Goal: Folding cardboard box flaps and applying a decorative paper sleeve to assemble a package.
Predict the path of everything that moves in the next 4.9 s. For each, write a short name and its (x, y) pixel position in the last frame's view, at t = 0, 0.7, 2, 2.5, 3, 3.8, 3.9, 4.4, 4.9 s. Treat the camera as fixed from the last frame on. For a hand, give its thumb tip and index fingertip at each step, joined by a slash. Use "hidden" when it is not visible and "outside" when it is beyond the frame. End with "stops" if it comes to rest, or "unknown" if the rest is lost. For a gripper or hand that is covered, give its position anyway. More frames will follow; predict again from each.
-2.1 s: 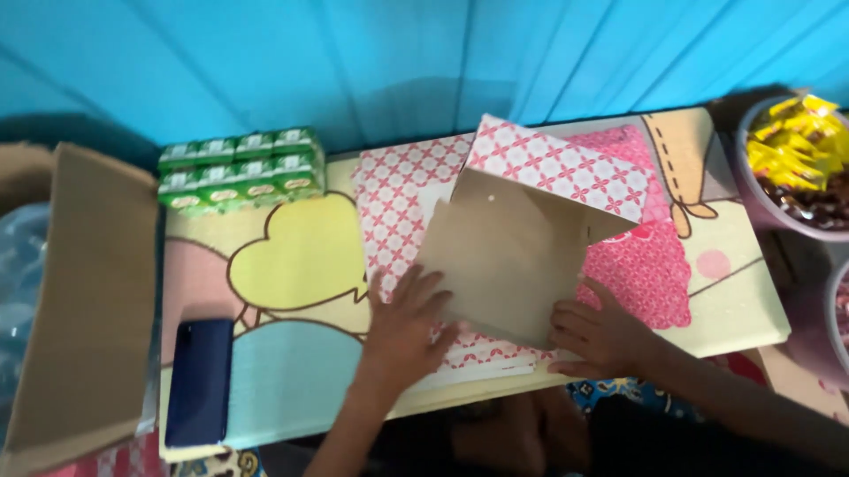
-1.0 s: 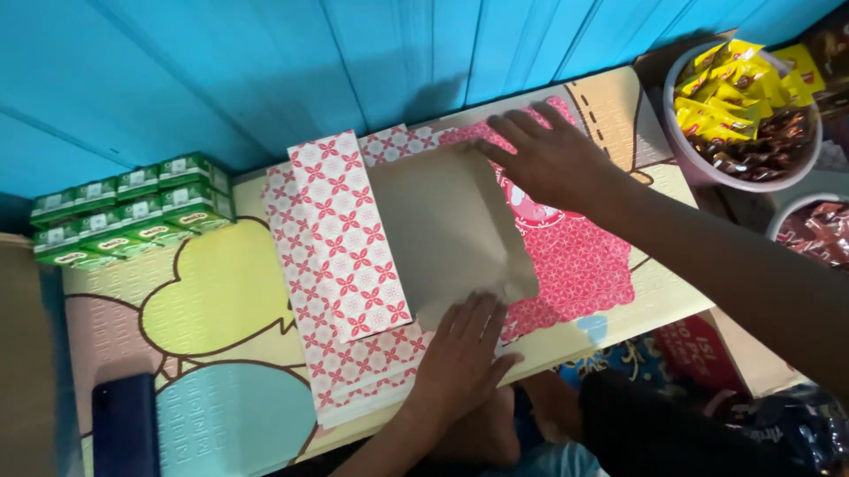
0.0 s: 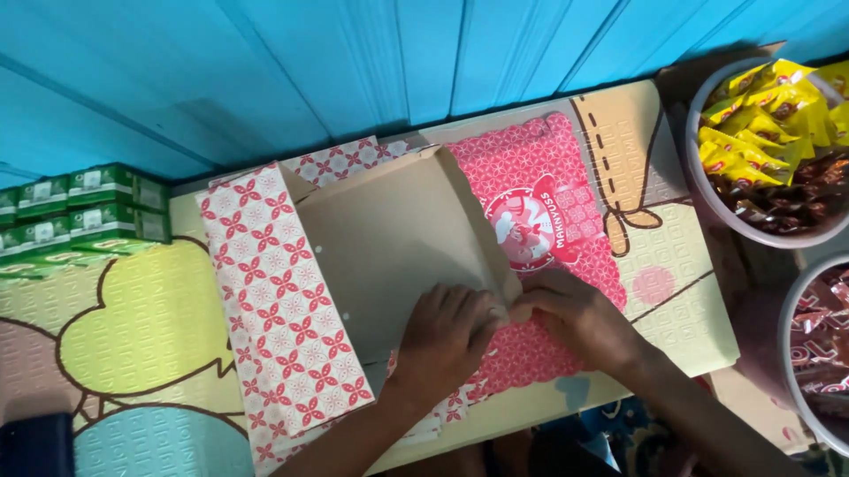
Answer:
red patterned cardboard snack box: (365, 285) (355, 279) (351, 288) stops
left hand: (496, 320)/(494, 310) (479, 316)/(479, 305) (470, 316)/(475, 305) (471, 321)/(475, 307) (471, 317)/(476, 307) (471, 318)/(477, 305) (473, 316)/(479, 305) (475, 330)/(488, 307) (482, 335)/(490, 301)
right hand: (540, 317)/(521, 307) (517, 323)/(522, 272) (506, 327)/(492, 336) stops

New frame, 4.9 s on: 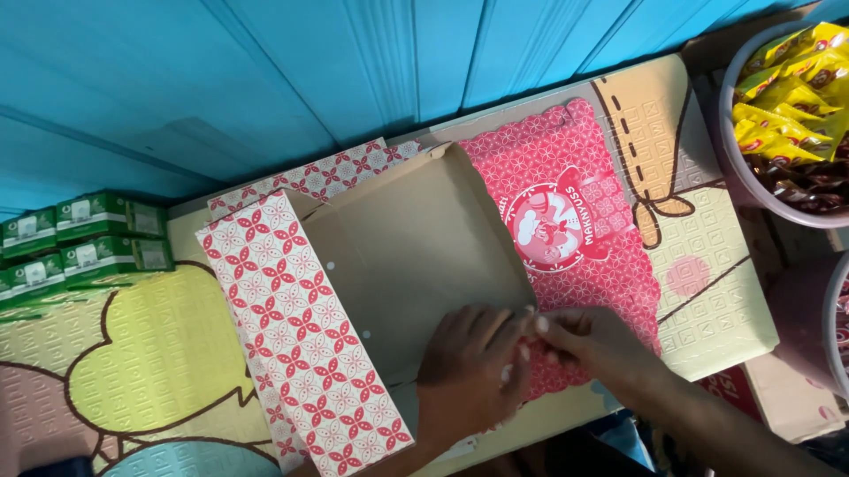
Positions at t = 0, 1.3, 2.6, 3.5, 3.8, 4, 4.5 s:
red patterned cardboard snack box: (371, 299) (375, 310) (381, 311) (387, 311) stops
left hand: (524, 349)/(531, 312) (500, 361)/(519, 326) (505, 354)/(508, 340) (548, 442)/(549, 431) (547, 435)/(545, 426) (544, 436)/(545, 429) (542, 427)/(546, 421)
right hand: (542, 327)/(527, 342) (554, 338)/(531, 327) (557, 336)/(529, 320) (534, 331)/(509, 321) (504, 357)/(499, 338) (508, 353)/(478, 337) (466, 358)/(463, 348)

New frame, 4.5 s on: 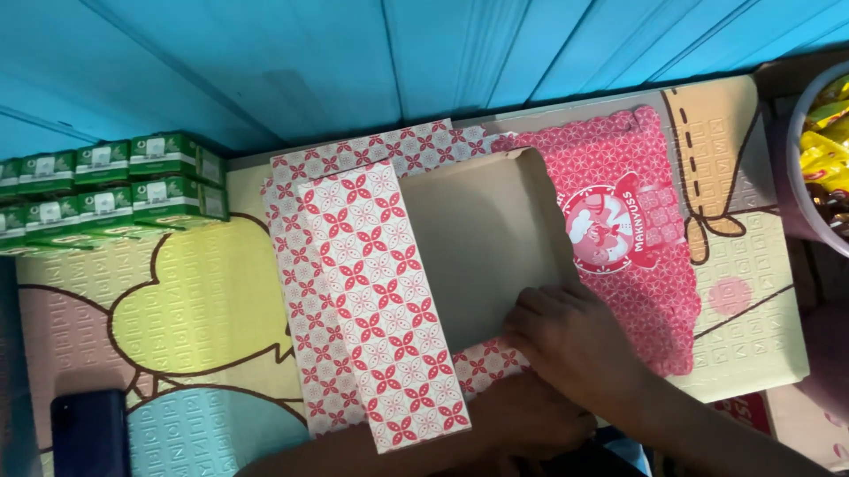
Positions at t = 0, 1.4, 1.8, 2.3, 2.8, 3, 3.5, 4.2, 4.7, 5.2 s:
red patterned cardboard snack box: (442, 281) (443, 263) (436, 259) (442, 266) (446, 267) (446, 268) (449, 257) (474, 239) (443, 276) (475, 271)
left hand: (575, 420)/(578, 416) (580, 430)/(577, 422) (574, 435)/(570, 425) (576, 438)/(568, 427) (570, 435)/(564, 425) (563, 436)/(563, 426) (555, 446)/(568, 425) (480, 394)/(389, 334) (364, 396)/(337, 321) (437, 441)/(382, 373)
right hand: (514, 341)/(511, 331) (464, 326)/(473, 320) (480, 336)/(501, 311) (538, 320)/(540, 318) (543, 325)/(542, 317) (579, 331)/(556, 300) (582, 319)/(575, 310) (618, 300)/(640, 259) (589, 294)/(600, 276) (697, 256)/(745, 194)

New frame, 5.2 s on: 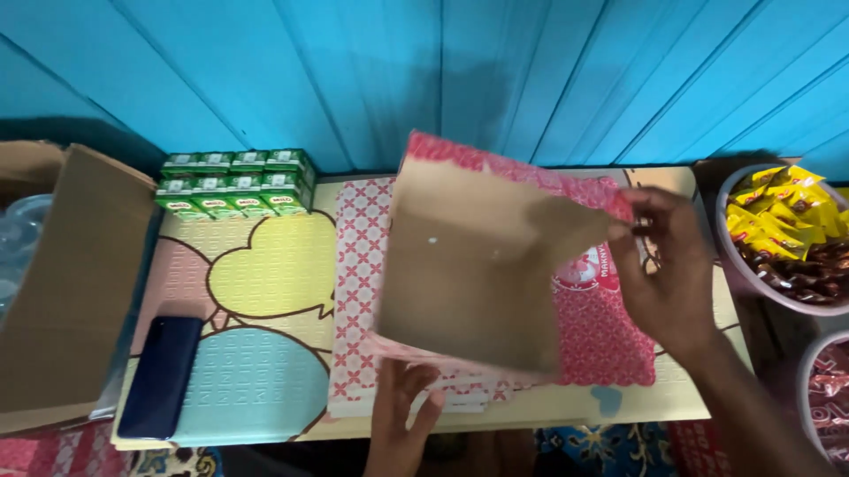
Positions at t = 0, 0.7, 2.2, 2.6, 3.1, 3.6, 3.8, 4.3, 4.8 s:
red patterned cardboard snack box: (484, 265) (493, 287) (497, 299) (501, 302) (493, 308) (492, 308) (487, 298) stops
left hand: (440, 401)/(406, 343) (394, 310)/(379, 281) (394, 275)/(402, 247) (400, 280)/(405, 246) (387, 325)/(382, 299) (417, 349)/(413, 347) (412, 342)/(407, 347) (415, 349)/(405, 357) (418, 355)/(408, 352)
right hand: (612, 233)/(631, 196) (553, 261)/(565, 231) (571, 274)/(565, 255) (563, 261)/(547, 234) (589, 286)/(573, 276) (581, 328)/(573, 338) (579, 326)/(568, 327) (574, 329)/(562, 330) (570, 337)/(564, 330)

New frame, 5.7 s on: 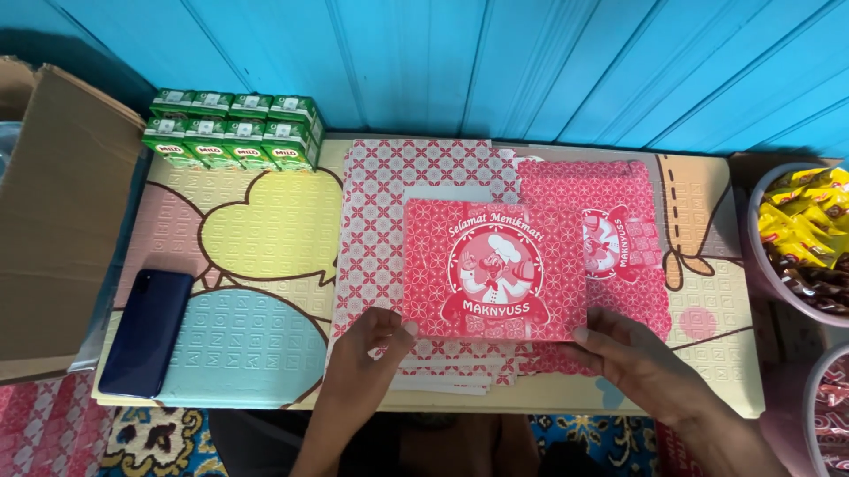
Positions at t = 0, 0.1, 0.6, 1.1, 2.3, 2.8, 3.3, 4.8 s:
red patterned cardboard snack box: (494, 270) (491, 271) (491, 267) (491, 265) (464, 259) (467, 255) (466, 255) (473, 269)
left hand: (411, 332)/(405, 332) (409, 330)/(405, 330) (403, 325)/(400, 316) (404, 319)/(405, 312) (415, 305)/(374, 252) (466, 276)/(464, 229) (423, 270)/(395, 216) (475, 337)/(405, 262)
right hand: (582, 337)/(564, 323) (579, 335)/(563, 320) (568, 336)/(555, 315) (570, 333)/(558, 315) (548, 289)/(568, 239) (486, 273)/(489, 214) (515, 275)/(546, 201) (550, 299)/(583, 215)

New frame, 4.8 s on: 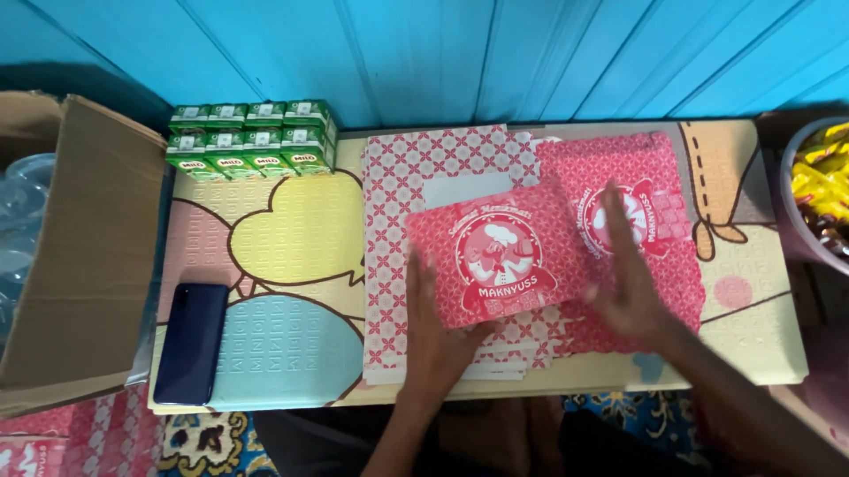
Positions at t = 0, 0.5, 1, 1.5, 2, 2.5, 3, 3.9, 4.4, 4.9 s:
red patterned cardboard snack box: (497, 257) (501, 265) (503, 299) (496, 302) (488, 303) (486, 303) (491, 281) (485, 238) stops
left hand: (505, 325)/(429, 256) (465, 321)/(402, 274) (437, 299)/(417, 247) (456, 315)/(429, 256) (450, 292)/(417, 237) (433, 286)/(403, 235) (449, 300)/(406, 244) (429, 273)/(401, 235) (460, 296)/(404, 235) (459, 300)/(404, 233)
right hand: (579, 281)/(608, 194) (549, 213)/(544, 183) (575, 277)/(560, 225) (560, 300)/(555, 240) (535, 281)/(541, 218) (519, 283)/(550, 210) (549, 263)/(535, 219) (556, 272)/(569, 225) (533, 283)/(572, 213) (529, 295)/(547, 227)

